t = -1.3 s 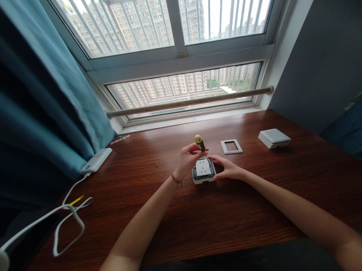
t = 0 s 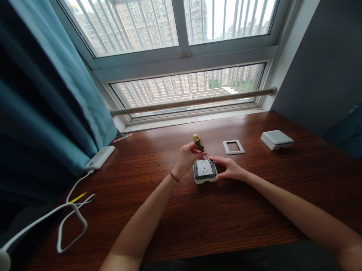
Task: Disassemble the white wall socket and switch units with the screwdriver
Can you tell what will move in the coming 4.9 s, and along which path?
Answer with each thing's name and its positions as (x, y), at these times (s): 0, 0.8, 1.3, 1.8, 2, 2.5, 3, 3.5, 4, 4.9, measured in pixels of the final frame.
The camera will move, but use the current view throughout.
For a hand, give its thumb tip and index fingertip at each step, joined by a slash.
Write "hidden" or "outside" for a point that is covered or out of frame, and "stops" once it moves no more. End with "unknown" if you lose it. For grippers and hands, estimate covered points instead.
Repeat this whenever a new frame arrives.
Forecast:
left hand: (209, 154)/(205, 150) (213, 158)/(210, 145) (211, 154)/(209, 150) (211, 152)/(207, 147) (208, 152)/(209, 144) (211, 157)/(204, 152) (210, 155)/(209, 148) (215, 157)/(210, 144) (210, 156)/(209, 150) (211, 155)/(210, 147)

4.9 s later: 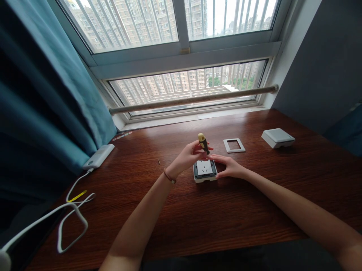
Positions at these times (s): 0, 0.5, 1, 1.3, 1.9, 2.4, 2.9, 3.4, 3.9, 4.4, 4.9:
left hand: (211, 153)/(211, 146) (211, 153)/(206, 141) (208, 152)/(206, 141) (211, 153)/(207, 142) (210, 155)/(207, 149) (209, 152)/(208, 142) (211, 152)/(208, 143) (209, 153)/(207, 144) (212, 155)/(210, 144) (210, 155)/(206, 151) (211, 155)/(211, 146)

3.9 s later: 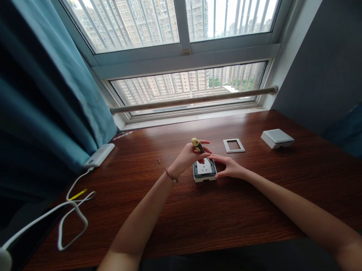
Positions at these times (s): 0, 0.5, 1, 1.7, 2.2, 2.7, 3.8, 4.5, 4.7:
yellow and black screwdriver: (200, 148) (201, 147) (202, 147) (201, 148) (183, 144) (185, 168) (186, 167) stops
left hand: (212, 155)/(210, 144) (210, 154)/(206, 150) (211, 155)/(211, 145) (210, 157)/(211, 147) (192, 145)/(192, 149) (193, 166)/(191, 171) (197, 171)/(193, 172) (200, 172)/(193, 172) (201, 173)/(193, 172)
right hand: (216, 178)/(208, 157) (216, 179)/(208, 157) (216, 178)/(208, 157) (216, 178)/(208, 157) (216, 167)/(212, 156) (214, 163)/(211, 166) (211, 164)/(212, 166) (211, 163)/(211, 165) (212, 167)/(211, 166)

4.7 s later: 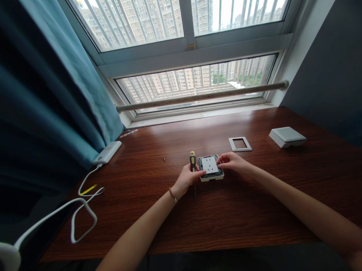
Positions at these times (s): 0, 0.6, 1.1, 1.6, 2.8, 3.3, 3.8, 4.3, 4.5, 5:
yellow and black screwdriver: (193, 166) (193, 166) (191, 165) (199, 176) (165, 155) (166, 155) (218, 184) (257, 144) (265, 146) (265, 148)
small metal screw: hidden (216, 162) (218, 159) (213, 175) hidden hidden (167, 160) stops
left hand: (206, 171)/(199, 171) (206, 171)/(199, 171) (204, 168)/(199, 171) (214, 180)/(211, 181) (169, 162)/(168, 161) (171, 161)/(167, 161) (227, 196)/(227, 184) (202, 171)/(200, 161) (202, 172)/(195, 155) (208, 180)/(201, 157)
right hand: (217, 166)/(217, 165) (216, 162)/(217, 163) (219, 156)/(219, 159) (215, 173)/(216, 175) (217, 178)/(213, 179) (216, 181)/(213, 183) (216, 181)/(212, 177) (255, 145)/(252, 146) (262, 147)/(261, 145) (262, 149)/(263, 145)

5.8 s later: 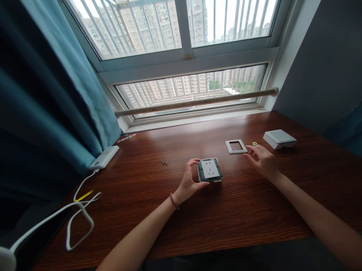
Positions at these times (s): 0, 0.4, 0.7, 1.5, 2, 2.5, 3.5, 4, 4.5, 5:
white and gray socket module: (210, 169) (221, 181) (232, 165) stops
white socket back box: (211, 178) (211, 178) (211, 178) (203, 168) (205, 174) (213, 179) hidden hidden (138, 156) (137, 156)
left hand: (209, 183)/(200, 162) (219, 200)/(209, 176) (211, 186)/(195, 158) (205, 180)/(186, 157) (210, 190)/(191, 162) (213, 201)/(223, 200) unknown
right hand: (245, 156)/(246, 147) (225, 196)/(222, 166) (235, 179)/(232, 153) (238, 179)/(232, 153) (239, 182)/(231, 156) (226, 196)/(224, 193) (227, 191)/(222, 183) stops

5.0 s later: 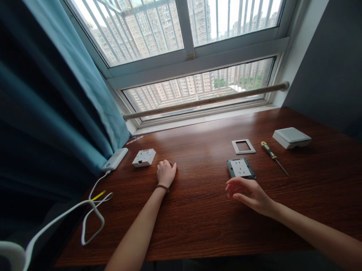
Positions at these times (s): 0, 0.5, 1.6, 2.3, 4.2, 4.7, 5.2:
white square cover frame: (243, 147) (243, 147) (243, 147) (243, 147) (230, 159) (230, 160) (236, 163)
left hand: (175, 163)/(170, 164) (173, 161)/(172, 163) (152, 160)/(146, 154) (174, 161)/(172, 164) (228, 176)/(216, 151) (227, 177)/(218, 154) unknown
right hand: (233, 197)/(229, 186) (234, 198)/(228, 188) (234, 199)/(228, 188) (233, 198)/(228, 188) (241, 170)/(236, 170) (242, 171)/(234, 170) (252, 175)/(245, 149)

